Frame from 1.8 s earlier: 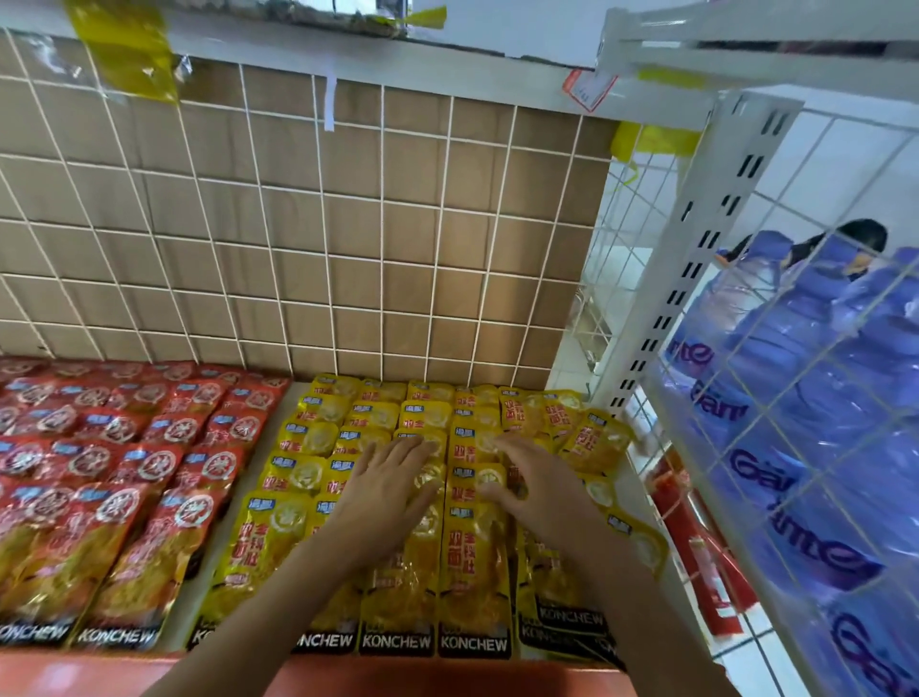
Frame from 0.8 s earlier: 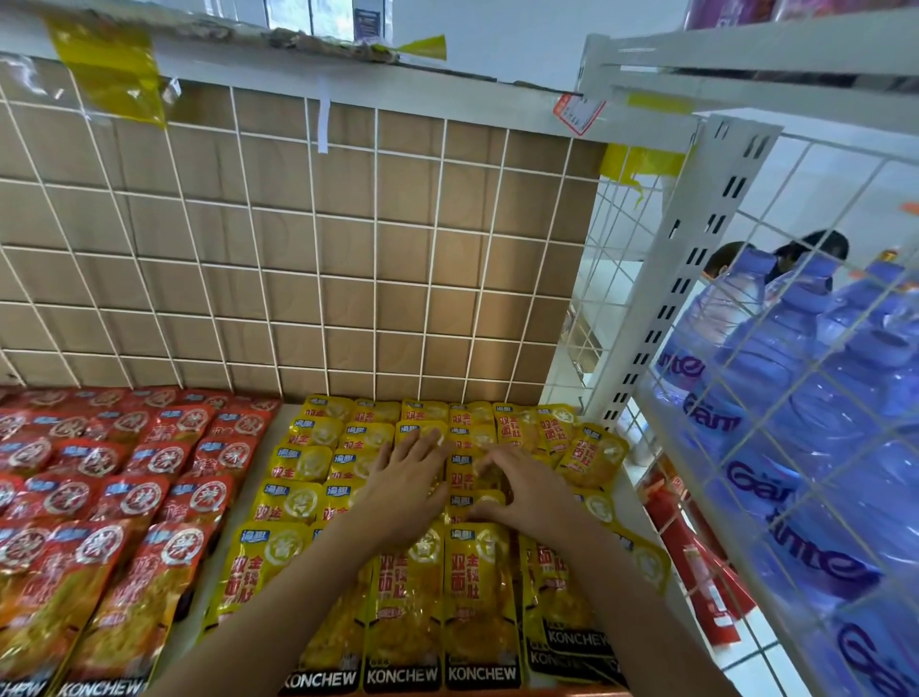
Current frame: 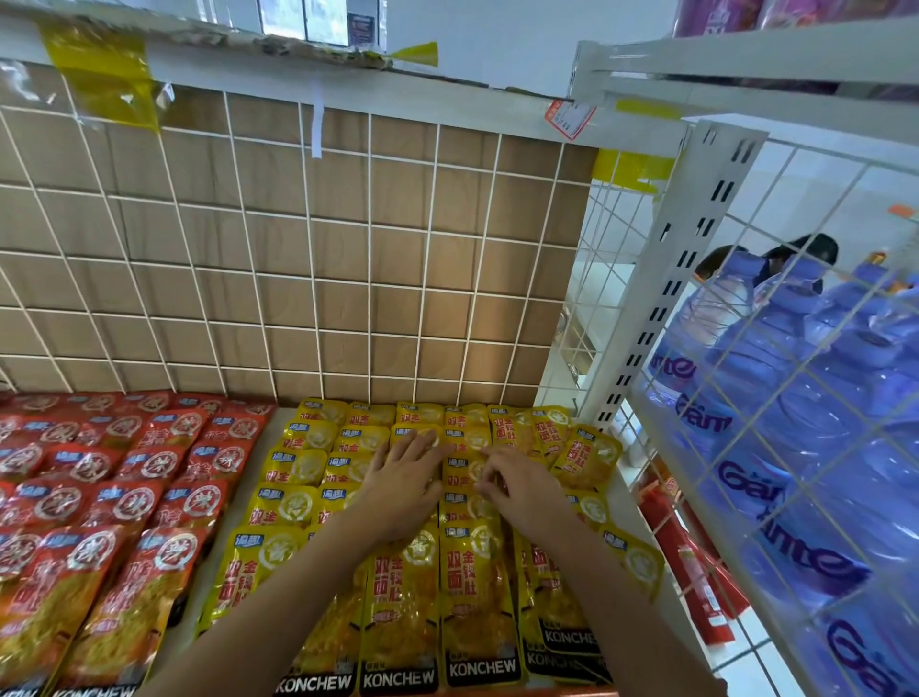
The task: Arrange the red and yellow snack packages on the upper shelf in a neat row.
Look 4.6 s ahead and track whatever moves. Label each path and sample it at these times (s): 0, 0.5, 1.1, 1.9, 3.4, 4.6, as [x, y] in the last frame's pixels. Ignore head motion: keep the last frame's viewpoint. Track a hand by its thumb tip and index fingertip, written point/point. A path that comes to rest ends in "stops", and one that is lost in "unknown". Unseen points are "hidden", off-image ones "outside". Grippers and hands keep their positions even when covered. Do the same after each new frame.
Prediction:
yellow KONCHEW snack packet: [564, 592] [564, 592] [564, 592] [564, 592] [558, 565] [559, 557]
left hand: [440, 469]/[454, 434] [441, 453]/[460, 436] [468, 487]/[462, 476] [467, 465]/[471, 447] [519, 436]/[515, 431] [512, 431]/[510, 427]
right hand: [470, 479]/[480, 484] [480, 472]/[489, 472] [468, 527]/[480, 513] [550, 502]/[555, 492] [536, 519]/[542, 497] [542, 489]/[536, 492]

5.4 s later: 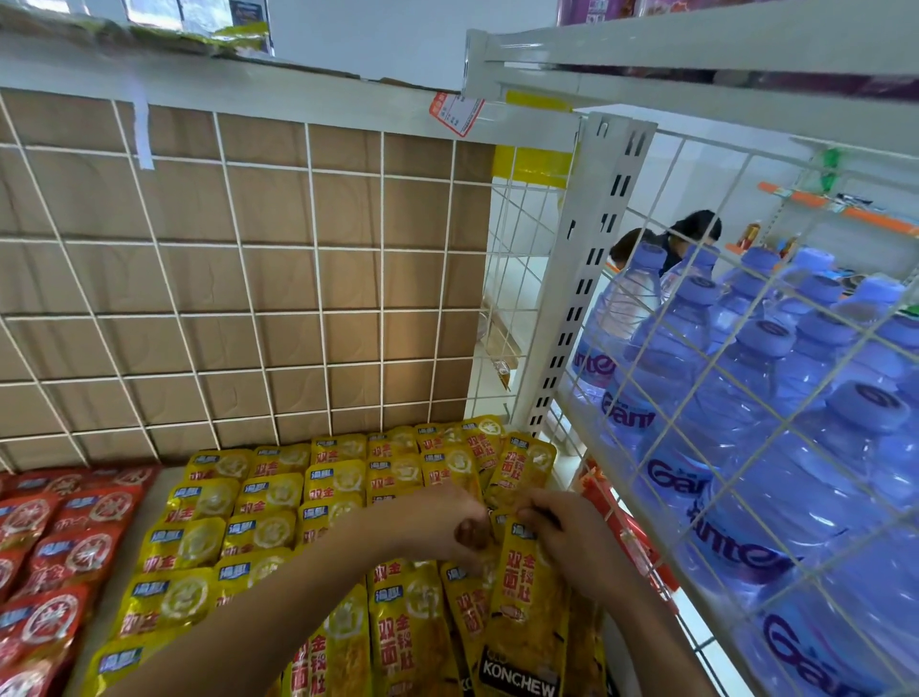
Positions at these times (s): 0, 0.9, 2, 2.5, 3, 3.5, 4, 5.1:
yellow KONCHEW snack packet: [526, 608] [572, 627] [552, 598] [548, 598] [546, 599] [545, 604] [500, 610] [513, 663]
yellow KONCHEW snack packet: [468, 604] [495, 602] [478, 604] [468, 557] [469, 554] [467, 533] stops
left hand: [484, 560]/[481, 532] [488, 499]/[492, 509] [466, 519]/[457, 509] [459, 486]/[452, 483] [457, 481]/[452, 479] [435, 450]/[435, 460] [450, 478]/[444, 472] [481, 474]/[479, 470]
right hand: [517, 508]/[521, 534] [530, 527]/[531, 530] [542, 517]/[536, 520] [534, 519]/[528, 518] [529, 517]/[523, 514] [526, 517]/[520, 514] [491, 529]/[498, 508] [543, 506]/[542, 486]

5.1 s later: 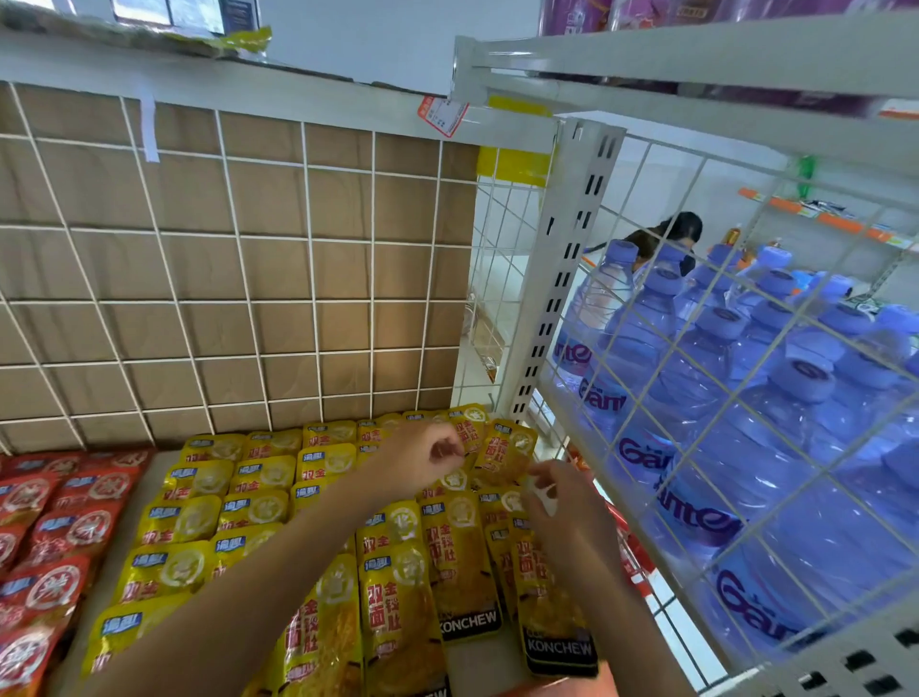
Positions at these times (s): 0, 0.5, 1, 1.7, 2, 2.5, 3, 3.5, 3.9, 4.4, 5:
yellow KONCHEW snack packet: [462, 566] [462, 566] [462, 566] [462, 566] [462, 566] [462, 566] [462, 566] [462, 566] [462, 566] [449, 543] [443, 525]
yellow KONCHEW snack packet: [550, 596] [555, 597] [553, 600] [532, 581] [479, 584] [474, 613] stops
yellow KONCHEW snack packet: hidden hidden hidden [577, 637] [545, 609] [539, 607] [533, 594] [522, 590] [530, 592] stops
left hand: [465, 454]/[464, 452] [530, 526]/[535, 500] [527, 520]/[536, 502] [508, 497]/[512, 495] [457, 501]/[462, 503] [461, 533]/[452, 518] [487, 635]/[458, 559] [491, 655]/[467, 576] [491, 671]/[471, 582] [497, 660]/[468, 581] [492, 650]/[472, 574]
right hand: [522, 482]/[522, 465] [558, 527]/[561, 506] [553, 539]/[555, 514] [564, 511]/[557, 506] [529, 550]/[529, 519] [523, 547]/[522, 516] [522, 540]/[521, 507] [496, 534]/[491, 502] [452, 490]/[446, 474] [455, 487]/[449, 491] [452, 486]/[446, 495]

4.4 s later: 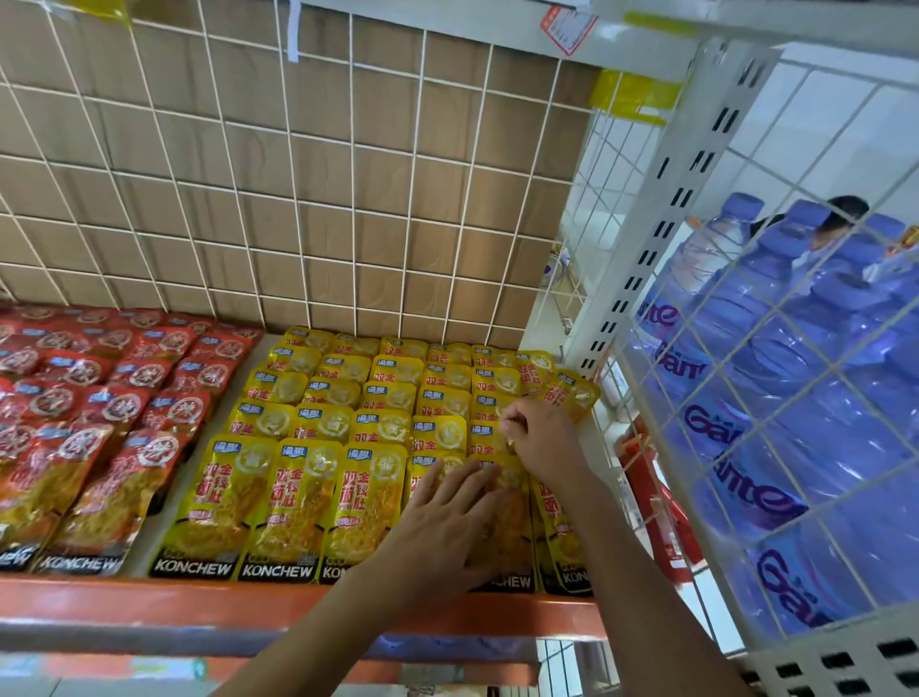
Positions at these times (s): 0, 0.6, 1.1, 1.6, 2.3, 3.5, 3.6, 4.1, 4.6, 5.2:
yellow KONCHEW snack packet: [567, 397] [567, 397] [567, 397] [567, 397] [567, 397] [546, 391] stops
left hand: [514, 568]/[502, 500] [511, 558]/[507, 495] [504, 486]/[483, 420] [498, 493]/[478, 474] [512, 501]/[497, 438] [523, 438]/[520, 391] [521, 438]/[521, 392] [520, 436]/[519, 391] [521, 436]/[521, 392] [516, 372]/[520, 348]
right hand: [508, 418]/[501, 421] [504, 417]/[498, 423] [520, 397]/[520, 392] [512, 392]/[511, 391] [518, 389]/[514, 399] [564, 386]/[560, 360] [574, 379]/[559, 358] [573, 377]/[548, 358] [566, 382]/[546, 368] [557, 383]/[560, 369]

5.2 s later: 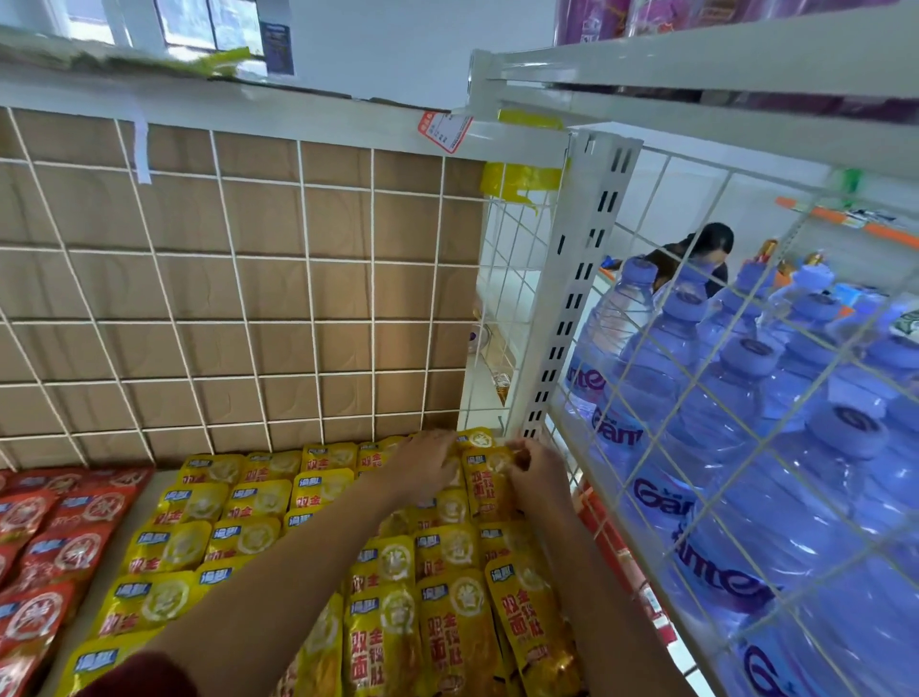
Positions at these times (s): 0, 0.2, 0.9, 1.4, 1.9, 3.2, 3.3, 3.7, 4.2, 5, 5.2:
yellow KONCHEW snack packet: [531, 629] [531, 629] [531, 629] [531, 629] [531, 629] [542, 634] [543, 632] [544, 624] [544, 617] [538, 590] [542, 581]
yellow KONCHEW snack packet: [504, 540] [504, 540] [504, 540] [504, 540] [504, 540] [502, 540] [503, 535] [498, 520] [498, 520] [494, 506] [494, 504]
left hand: [458, 459]/[457, 429] [459, 456]/[466, 432] [458, 469]/[465, 430] [459, 468]/[464, 431] [471, 468]/[480, 448] [496, 514]/[497, 508] [497, 503]/[500, 500] [495, 492]/[502, 487] [474, 460]/[481, 465] [490, 479]/[488, 475] [490, 481]/[493, 476]
right hand: [502, 461]/[503, 445] [509, 465]/[506, 447] [511, 462]/[501, 450] [509, 461]/[503, 448] [522, 449]/[520, 441] [508, 599]/[536, 580] [509, 599]/[537, 576] [512, 588]/[537, 564] [514, 576]/[537, 554] [512, 553]/[535, 540] [516, 543]/[540, 536]

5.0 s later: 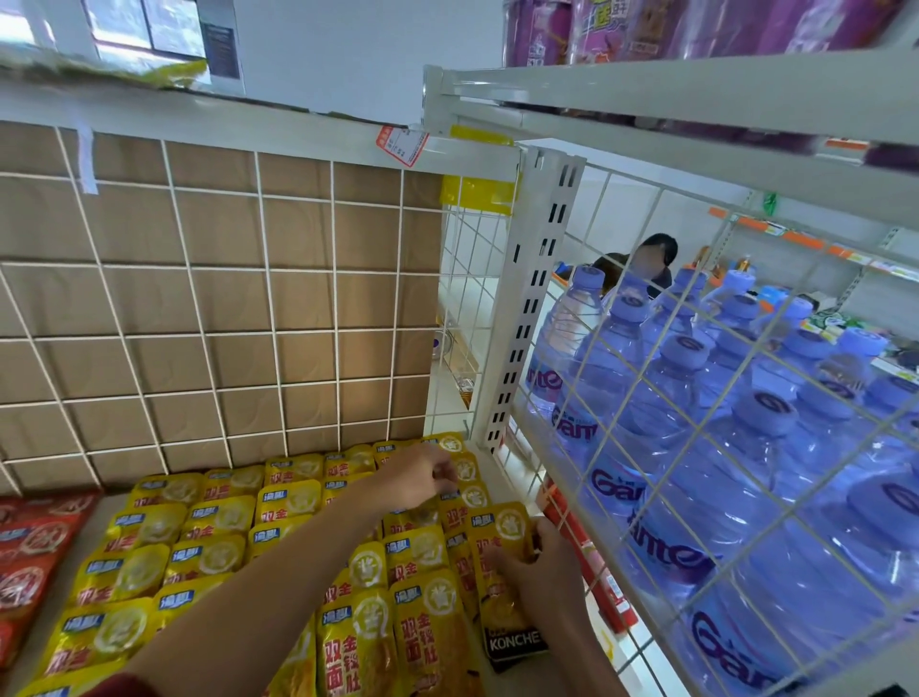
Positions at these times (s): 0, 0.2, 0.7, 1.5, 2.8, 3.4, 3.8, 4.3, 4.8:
yellow KONCHEW snack packet: [507, 585] [511, 576] [510, 579] [509, 638] [507, 650] stops
left hand: [458, 481]/[455, 478] [458, 483]/[460, 478] [470, 501]/[476, 491] [453, 519]/[462, 488] [443, 620]/[409, 594] [446, 612]/[420, 589] [409, 484]/[410, 465] [401, 486]/[415, 488] [406, 485]/[413, 484]
right hand: [481, 551]/[502, 536] [484, 541]/[508, 532] [485, 543]/[512, 537] [495, 585]/[507, 573] [471, 580]/[486, 517] [473, 542]/[478, 505] [453, 530]/[466, 485] [450, 533]/[467, 482] [435, 511]/[425, 508]

